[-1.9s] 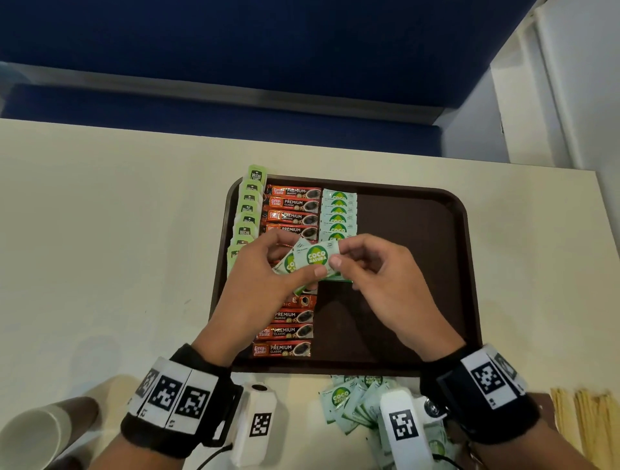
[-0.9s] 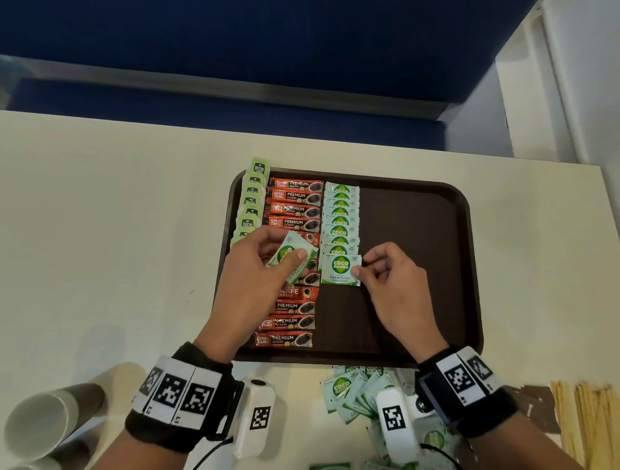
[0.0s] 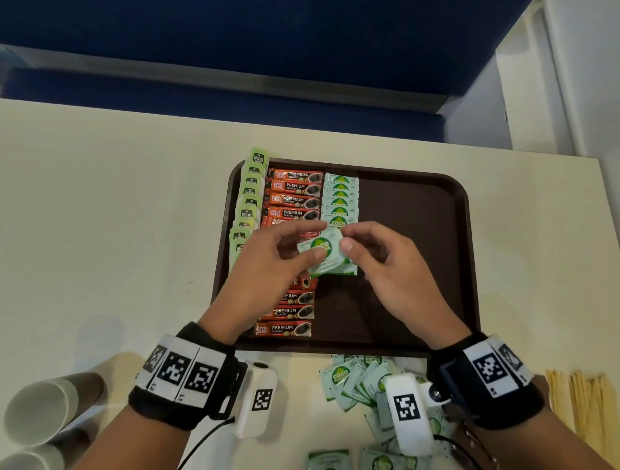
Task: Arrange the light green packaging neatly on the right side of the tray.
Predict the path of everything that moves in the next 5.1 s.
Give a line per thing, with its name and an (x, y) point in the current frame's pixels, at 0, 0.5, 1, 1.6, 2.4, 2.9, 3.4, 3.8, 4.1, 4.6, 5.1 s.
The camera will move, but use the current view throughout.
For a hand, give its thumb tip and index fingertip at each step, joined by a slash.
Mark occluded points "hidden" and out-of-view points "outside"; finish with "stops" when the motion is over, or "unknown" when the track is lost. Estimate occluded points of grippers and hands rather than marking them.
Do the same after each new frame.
light green Coco sachet: (325, 251) (339, 269) (339, 269) (339, 269) (338, 264) stops
bunch of light green sachets: (356, 381) (356, 381) (356, 381) (356, 381) (356, 381) (366, 380) (356, 390) (362, 390) (366, 395) (363, 374) (352, 354)
left hand: (323, 250)/(327, 223) (317, 263)/(317, 257) (307, 263)/(307, 256) (305, 265)/(304, 260) (366, 380)/(344, 365) (358, 413)/(338, 357) (365, 416)/(344, 366) (366, 404)/(362, 376) (371, 406)/(366, 386) (365, 375)/(367, 344) (366, 355)/(354, 329)
right hand: (345, 242)/(341, 235) (354, 268)/(353, 267) (350, 269)/(365, 259) (351, 267)/(367, 257) (428, 345)/(432, 343) (373, 390)/(390, 355) (361, 404)/(361, 369) (369, 411)/(370, 363) (397, 403)/(397, 373) (375, 392)/(382, 336) (367, 369)/(372, 350)

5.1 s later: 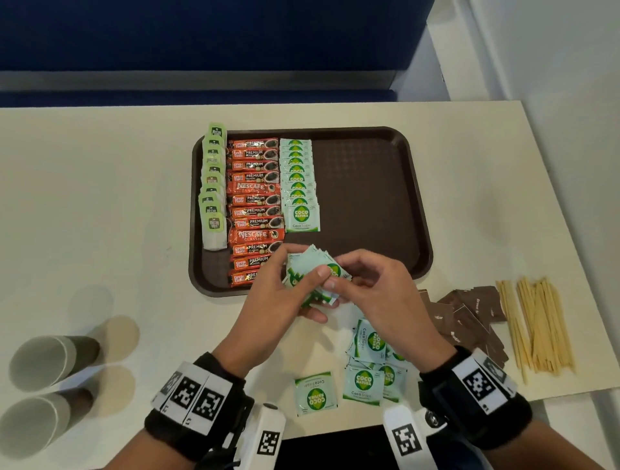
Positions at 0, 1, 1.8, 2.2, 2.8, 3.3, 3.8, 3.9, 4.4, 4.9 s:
bunch of light green sachets: (314, 273) (244, 234) (245, 229) (247, 226) (252, 228) (243, 234) (241, 233) (241, 233) (243, 237) (239, 239)
light green Coco sachet: hidden hidden hidden hidden (282, 217) (300, 236) (299, 228) (298, 228) (292, 225) (292, 225)
light green Coco sachet: hidden hidden hidden hidden hidden (261, 226) (259, 225) (259, 225) (271, 228) (301, 246)
left hand: (324, 269)/(315, 255) (255, 225)/(238, 215) (254, 218)/(239, 208) (259, 217)/(242, 207) (257, 209)/(253, 207) (246, 215)/(240, 216) (244, 214)/(238, 215) (244, 215)/(238, 214) (257, 217)/(249, 215) (247, 220)/(240, 218)
right hand: (328, 282)/(331, 268) (318, 219)/(316, 219) (317, 216)/(327, 207) (317, 217)/(329, 207) (300, 226)/(293, 214) (313, 235)/(314, 219) (310, 227)/(315, 207) (310, 227)/(315, 207) (295, 220)/(305, 208) (306, 242)/(300, 231)

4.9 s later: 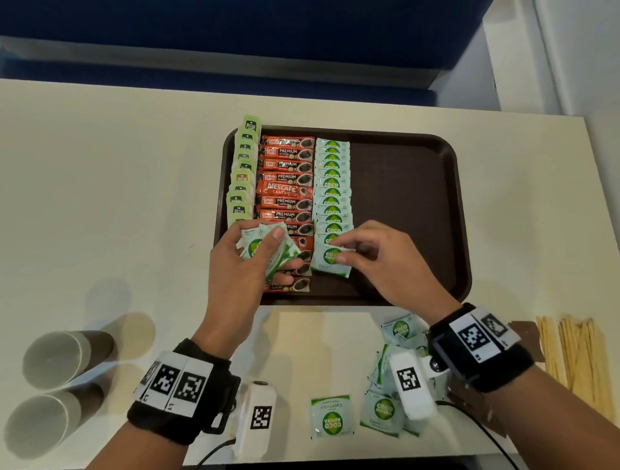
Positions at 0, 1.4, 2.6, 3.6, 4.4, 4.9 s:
bunch of light green sachets: (268, 248) (300, 243) (277, 246) (289, 240) (281, 248) (277, 252)
light green Coco sachet: hidden (312, 248) (334, 261) (333, 257) (333, 257) hidden
light green Coco sachet: hidden hidden hidden (298, 237) (336, 274) (332, 270)
left hand: (280, 229)/(271, 225) (307, 219)/(310, 222) (290, 231)/(278, 222) (301, 243)/(292, 219) (285, 238)/(282, 228) (283, 242)/(279, 232)
right hand: (337, 256)/(332, 243) (321, 243)/(329, 230) (344, 260)/(359, 254) (349, 238)/(358, 234) (340, 272)/(342, 264) (336, 268)/(339, 255)

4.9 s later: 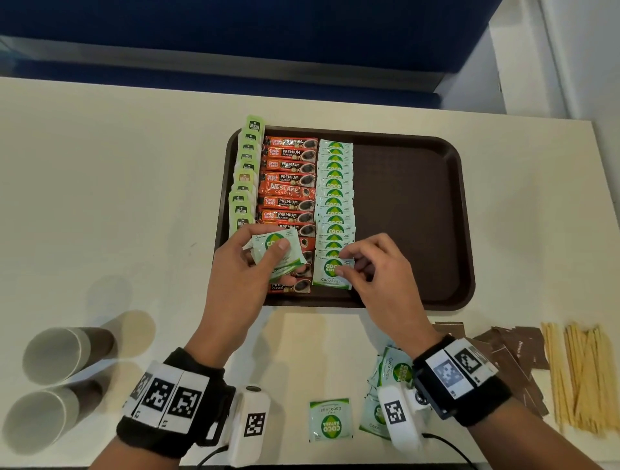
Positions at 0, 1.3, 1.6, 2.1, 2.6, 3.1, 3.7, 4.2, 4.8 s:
light green Coco sachet: hidden (285, 249) (284, 251) (303, 253) (335, 280) stops
light green Coco sachet: (329, 420) (329, 420) (329, 420) (329, 420) (329, 420) (329, 420) (343, 425) (354, 378) hidden
bunch of light green sachets: (389, 380) (389, 380) (389, 380) (389, 380) (389, 380) (389, 380) (414, 386) (392, 366) (402, 378)
left hand: (284, 242)/(280, 232) (283, 244)/(292, 231) (281, 244)/(289, 232) (299, 246)/(296, 238) (320, 277)/(310, 258) (317, 279)/(298, 256) (352, 456)/(350, 389) (361, 389)/(357, 373) (390, 363)/(391, 306)
right hand: (337, 270)/(340, 256) (343, 275)/(341, 268) (338, 273)/(339, 264) (343, 258)/(348, 244) (349, 278)/(350, 268) (347, 280)/(360, 264) (405, 420)/(427, 348) (376, 402)/(398, 336) (399, 406)/(433, 349)

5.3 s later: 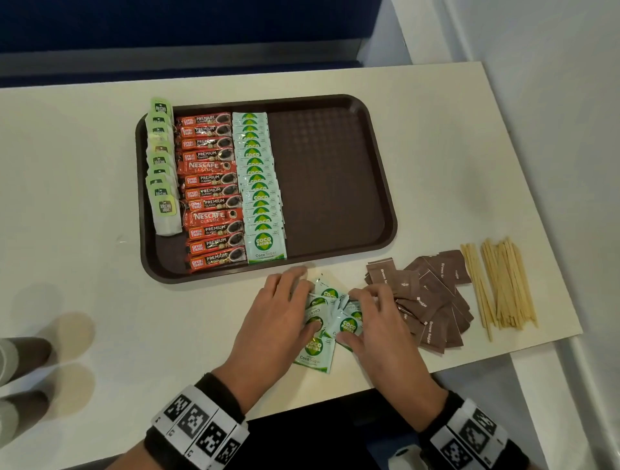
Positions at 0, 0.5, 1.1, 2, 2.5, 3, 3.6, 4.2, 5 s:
bunch of light green sachets: (327, 317) (331, 315) (283, 282) (260, 277) (259, 255) (259, 191) (238, 148) (224, 137) (180, 123)
light green Coco sachet: (315, 352) (315, 352) (315, 352) (314, 341) (306, 301) hidden hidden hidden hidden
light green Coco sachet: hidden hidden (314, 306) (314, 306) (307, 293) hidden hidden hidden hidden
light green Coco sachet: hidden hidden hidden hidden hidden hidden (286, 154) (274, 149) (255, 92)
left hand: (322, 323)/(315, 287) (328, 324)/(328, 291) (291, 291)/(291, 247) (273, 259)/(277, 242) (270, 237)/(273, 225) (246, 173)/(262, 161) (258, 140)/(249, 123) (255, 146)/(231, 124) (209, 131)/(184, 113)
right hand: (338, 335)/(348, 294) (329, 338)/(349, 300) (325, 324)/(341, 302) (315, 344)/(315, 328) (309, 309)/(313, 295) (269, 184)/(282, 170) (283, 141)/(288, 140) (291, 153)/(289, 154) (270, 75)/(264, 75)

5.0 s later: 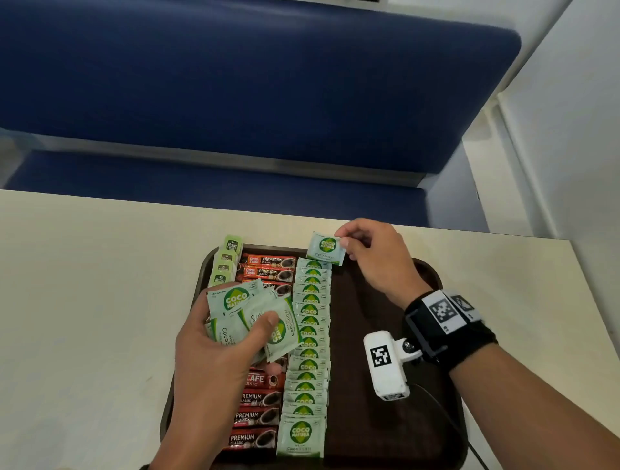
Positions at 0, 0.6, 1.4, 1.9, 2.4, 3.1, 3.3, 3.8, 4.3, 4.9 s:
bunch of light green sachets: (250, 315) (242, 321) (245, 313) (248, 305) (226, 311) (220, 316) (224, 314) (228, 313) (230, 310) (235, 309)
light green Coco sachet: (326, 249) (316, 256) (314, 259) (308, 256) (308, 256) hidden hidden hidden hidden hidden
light green Coco sachet: (277, 329) (269, 333) (271, 324) (297, 314) (334, 252) (316, 258) stops
left hand: (276, 322)/(256, 295) (265, 326)/(243, 296) (268, 314)/(249, 290) (278, 301)/(256, 276) (252, 311)/(231, 288) (242, 313)/(223, 295) (247, 312)/(226, 292) (250, 312)/(230, 290) (252, 308)/(233, 288) (257, 308)/(238, 285)
right hand: (345, 237)/(339, 237) (331, 241)/(326, 244) (323, 240)/(327, 232) (293, 321)/(290, 275) (342, 250)/(341, 237) (329, 250)/(326, 249) (328, 252)/(325, 251) (326, 257)/(330, 244) (326, 256)/(338, 239) (329, 253)/(339, 240)

